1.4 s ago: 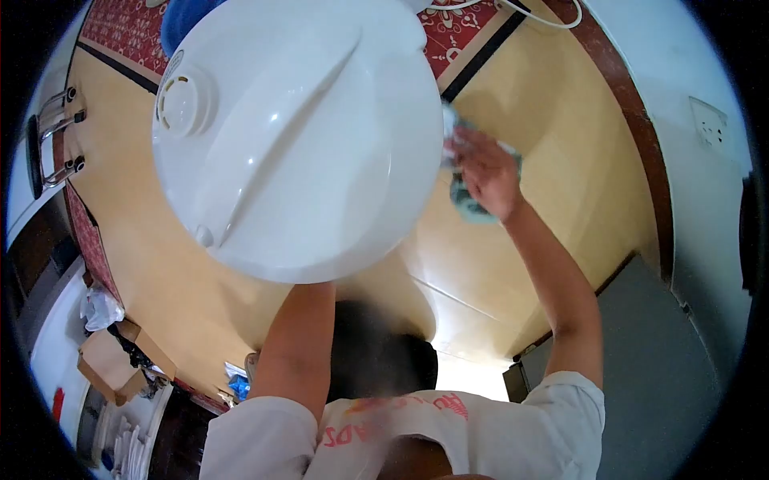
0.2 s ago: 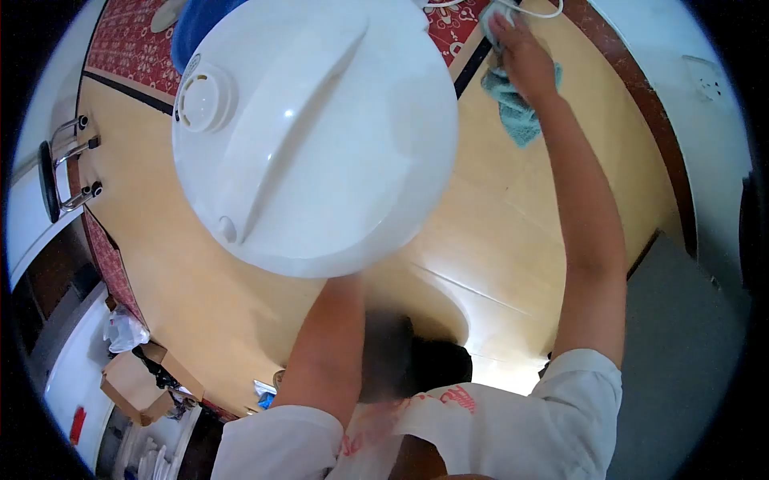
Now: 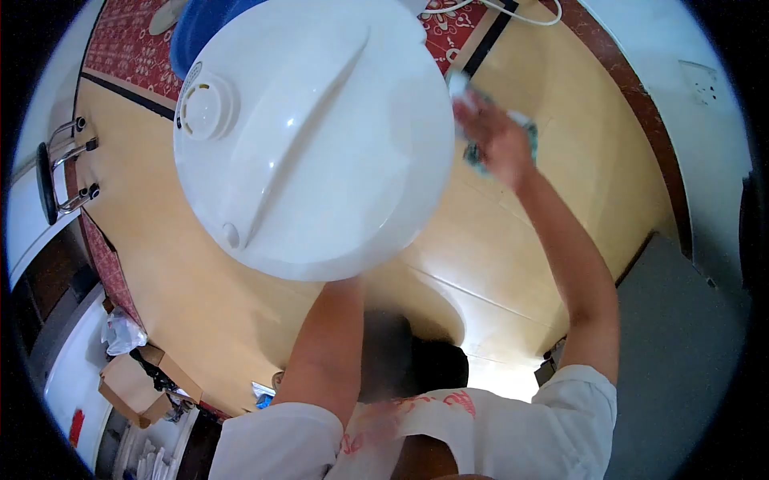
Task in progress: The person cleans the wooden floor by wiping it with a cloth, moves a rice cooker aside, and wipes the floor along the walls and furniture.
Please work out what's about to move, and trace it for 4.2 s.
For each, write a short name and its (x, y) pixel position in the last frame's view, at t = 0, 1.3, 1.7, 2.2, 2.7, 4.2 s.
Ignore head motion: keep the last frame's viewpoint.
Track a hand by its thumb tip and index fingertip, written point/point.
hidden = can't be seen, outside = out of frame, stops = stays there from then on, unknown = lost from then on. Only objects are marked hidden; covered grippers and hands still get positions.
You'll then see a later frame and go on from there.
green and white cloth: (493, 126) (490, 103) (507, 131) (497, 183) (492, 102) (510, 214)
right hand: (479, 135)/(456, 110) (480, 108)/(457, 77) (521, 114)/(507, 95) (465, 182)/(447, 167) (479, 95)/(462, 78) (514, 226)/(521, 201)

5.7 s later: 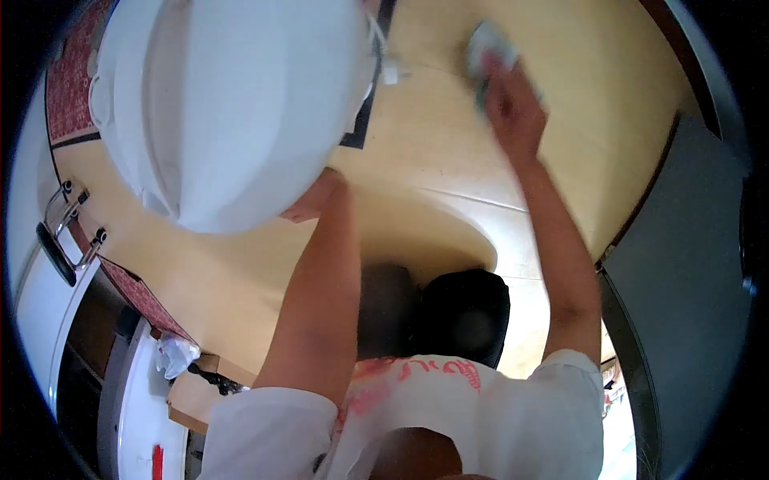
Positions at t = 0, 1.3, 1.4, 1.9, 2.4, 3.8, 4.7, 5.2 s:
green and white cloth: (495, 66) (418, 198) (480, 202) (442, 215) (576, 216) (506, 185) (558, 232) (542, 264)
white power cord with plug: (384, 58) (384, 58) (384, 58) (371, 135) hidden hidden hidden hidden
left hand: (287, 168)/(266, 194) (294, 156)/(274, 173) (292, 153)/(273, 168) (397, 183)/(379, 166) unknown
right hand: (486, 90)/(485, 65) (409, 222)/(404, 206) (473, 220)/(470, 206) (422, 229)/(423, 215) (574, 213)/(581, 207) (499, 200)/(499, 186) (552, 243)/(557, 225) (529, 258)/(545, 253)

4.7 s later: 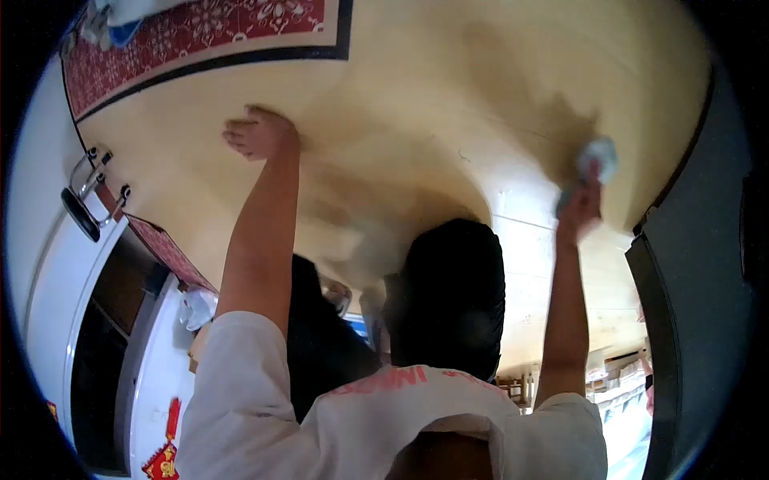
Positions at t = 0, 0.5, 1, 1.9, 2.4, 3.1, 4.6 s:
green and white cloth: (591, 170) (574, 214) (558, 208) (487, 314) (499, 235) (487, 227) (484, 332)
left hand: (245, 109)/(226, 127) (249, 108)/(226, 128) (256, 101)/(234, 117) (264, 82)/(250, 86) (240, 106)/(244, 90) (255, 110)/(231, 128) (368, 232)/(373, 206)
right hand: (584, 184)/(590, 162) (558, 204)/(577, 202) (544, 195)/(562, 195) (496, 313)/(495, 315) (488, 236)/(504, 236) (472, 224)/(487, 223) (490, 329)/(489, 331)

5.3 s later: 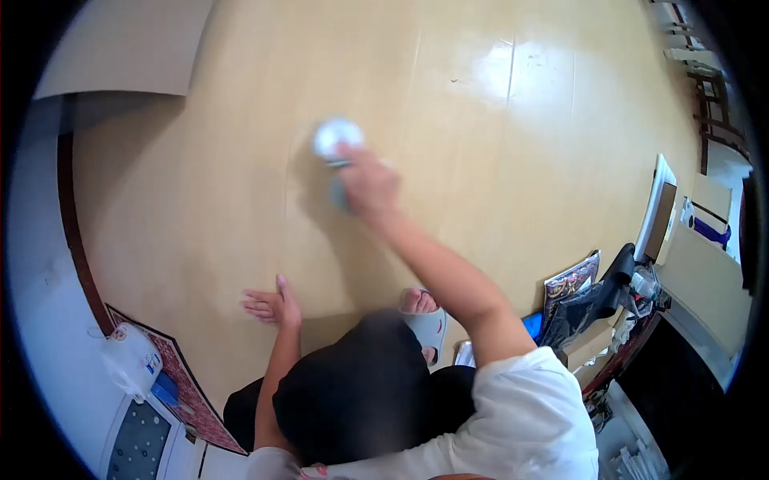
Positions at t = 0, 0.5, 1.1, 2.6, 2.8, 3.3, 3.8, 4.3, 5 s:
green and white cloth: (340, 156) (551, 124) (391, 111) (555, 85) (414, 65) (437, 128) (377, 167) (533, 244) (566, 233)
right hand: (358, 166)/(349, 150) (540, 112)/(546, 105) (409, 113)/(399, 106) (548, 79)/(556, 75) (417, 77)/(408, 56) (451, 143)/(432, 122) (372, 180)/(370, 161) (526, 246)/(533, 230) (568, 223)/(564, 219)

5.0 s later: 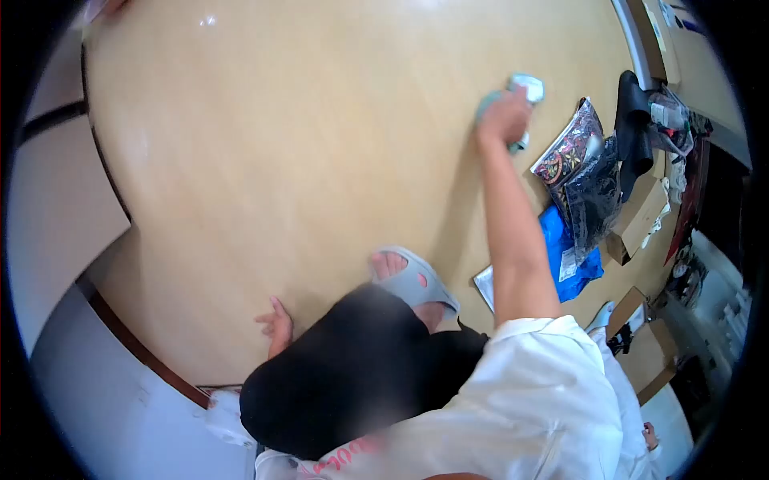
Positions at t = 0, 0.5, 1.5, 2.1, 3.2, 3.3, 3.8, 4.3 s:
green and white cloth: (514, 102) (315, 127) (236, 151) (372, 52) (273, 177) (269, 181) (235, 273) (236, 230)
right hand: (507, 89)/(502, 86) (319, 133)/(315, 131) (237, 163)/(226, 153) (363, 54)/(365, 34) (274, 180)/(257, 168) (272, 189)/(255, 176) (242, 277)/(229, 270) (240, 242)/(228, 231)

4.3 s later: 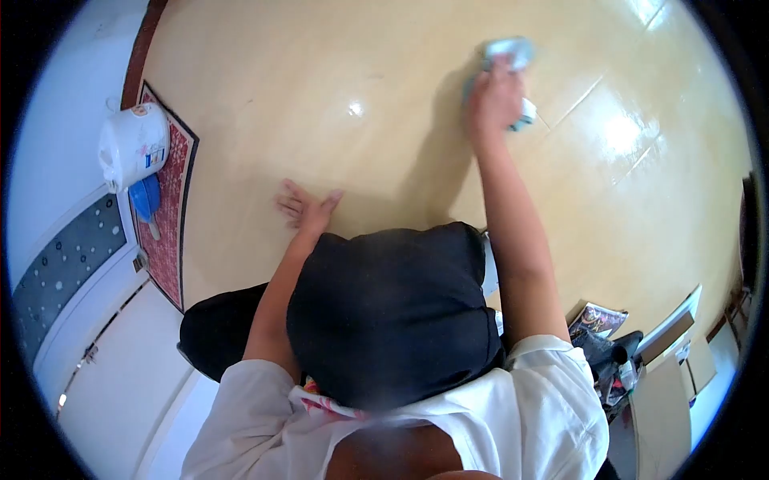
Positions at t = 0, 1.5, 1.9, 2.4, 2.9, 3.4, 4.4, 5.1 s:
green and white cloth: (505, 74) (586, 248) (569, 314) (576, 297) (608, 185) (572, 141) (440, 52) (304, 86)
left hand: (342, 193)/(283, 186) (286, 162)/(291, 137) (266, 141)/(269, 119) (260, 144)/(258, 124) (270, 163)/(253, 172) (281, 162)/(257, 177) (295, 165)/(264, 176) (249, 273)/(244, 264)
right hand: (487, 79)/(497, 63) (598, 247)/(590, 233) (591, 308)/(580, 293) (596, 296)/(591, 280) (591, 169)/(610, 169) (570, 154)/(574, 138) (442, 55)/(445, 60) (301, 83)/(306, 79)

